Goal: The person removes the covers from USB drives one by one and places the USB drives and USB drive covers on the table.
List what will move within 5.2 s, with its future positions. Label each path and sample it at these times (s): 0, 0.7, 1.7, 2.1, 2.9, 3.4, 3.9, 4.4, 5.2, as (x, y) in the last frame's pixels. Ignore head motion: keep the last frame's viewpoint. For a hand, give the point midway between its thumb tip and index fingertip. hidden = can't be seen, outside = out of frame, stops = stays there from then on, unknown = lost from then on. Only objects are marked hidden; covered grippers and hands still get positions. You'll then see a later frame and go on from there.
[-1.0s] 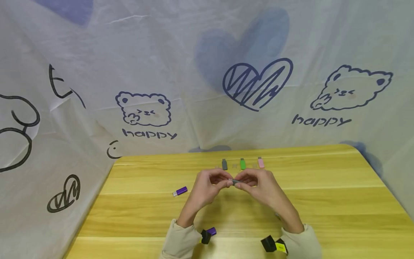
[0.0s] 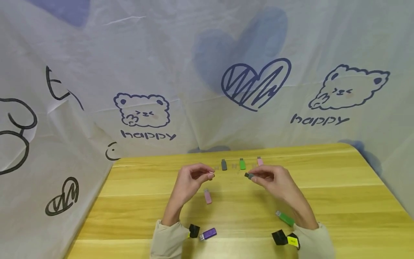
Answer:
gray USB drive: (250, 176) (279, 159) stops
clear USB cover: (213, 174) (214, 176) (237, 171) (267, 162) (273, 164) stops
left hand: (212, 172) (213, 173) (235, 170) (262, 159) (269, 162) (264, 154) (238, 159) (228, 162) (226, 162)
right hand: (248, 173) (274, 155) (284, 155) (304, 159) (325, 166) (322, 166) (307, 163) (293, 167) (275, 205)

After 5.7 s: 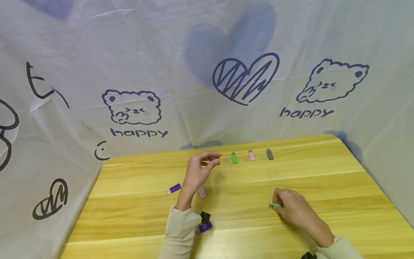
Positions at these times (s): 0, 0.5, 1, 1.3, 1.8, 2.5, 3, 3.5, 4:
green USB drive: (277, 206) (271, 187) (252, 162) (245, 160) (236, 163) (234, 166) (242, 162) (230, 166) (220, 174)
clear USB cover: (271, 206) (264, 186) (244, 162) (238, 158) (230, 161) (229, 163) (204, 157) (199, 161) (198, 166)
left hand: (218, 156) (219, 157) (221, 157) (222, 157) (226, 158) (226, 161) (203, 154) (198, 159) (198, 163)
right hand: (269, 205) (262, 185) (245, 160) (239, 158) (233, 161) (230, 163) (239, 160) (228, 164) (218, 169)

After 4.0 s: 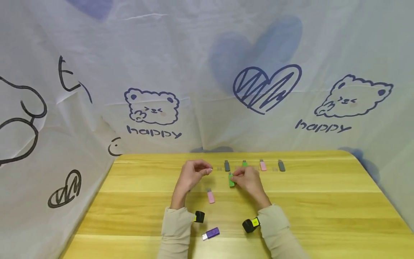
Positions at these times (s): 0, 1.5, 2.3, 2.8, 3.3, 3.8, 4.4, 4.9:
clear USB cover: (211, 170) (221, 183) stops
purple USB drive: (212, 233) (212, 233) (212, 233) (212, 233) (210, 233) (222, 206) (236, 172) (234, 171)
clear USB cover: (204, 237) (204, 237) (204, 237) (204, 237) (204, 236) (215, 208) (229, 171) (228, 169)
left hand: (210, 167) (220, 178) (201, 163) (193, 162) (191, 163) (197, 163) (219, 165) (227, 167)
right hand: (229, 175) (241, 172) (219, 185) (206, 219) (206, 230) (216, 204) (232, 169) (232, 168)

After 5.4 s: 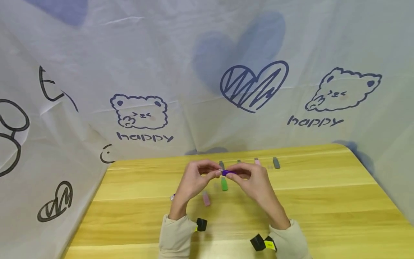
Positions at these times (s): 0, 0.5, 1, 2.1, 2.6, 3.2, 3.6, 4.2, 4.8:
purple USB drive: (227, 173) (227, 173) (247, 168) (244, 182) stops
clear USB cover: (221, 171) (221, 171) (205, 165) (225, 177) (236, 181) (236, 184) stops
left hand: (219, 169) (220, 169) (205, 164) (223, 174) (233, 177) (233, 180) (225, 174) (194, 169) (182, 168)
right hand: (224, 170) (226, 170) (244, 166) (242, 178) (244, 181) (254, 175) (254, 173) (236, 172) (205, 190)

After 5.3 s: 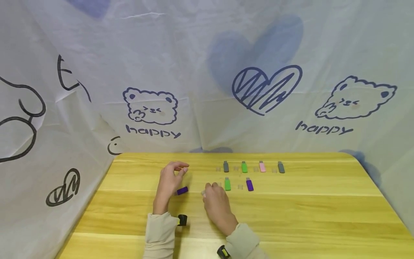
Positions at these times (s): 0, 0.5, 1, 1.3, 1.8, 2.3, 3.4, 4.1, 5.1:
pink USB drive: (204, 195) (219, 188) (231, 176) (232, 177) (231, 178) (231, 179) (252, 172) (270, 183) (271, 186)
clear USB cover: (203, 192) (213, 184) (226, 173) (226, 174) (225, 175) (224, 176) (216, 171) (231, 179) (262, 185)
left hand: (188, 165) (194, 165) (215, 169) (223, 172) (224, 173) (224, 174) (215, 169) (229, 177) (258, 179)
right hand: (204, 193) (214, 185) (228, 172) (228, 173) (227, 175) (227, 174) (248, 169) (267, 179) (284, 174)

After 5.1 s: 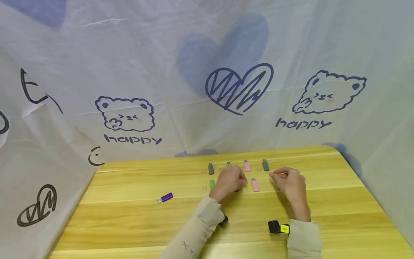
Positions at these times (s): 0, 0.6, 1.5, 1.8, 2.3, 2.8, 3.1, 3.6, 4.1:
purple USB drive: (166, 197) (166, 197) (166, 197) (166, 197) (166, 197) (161, 200) (168, 194) (198, 181) (205, 182)
left hand: (242, 179) (244, 181) (175, 157) (157, 157) (146, 163) (143, 164) (148, 162) (176, 164) (201, 176)
right hand: (267, 172) (268, 173) (225, 165) (193, 174) (165, 187) (165, 194) (170, 190) (196, 179) (205, 178)

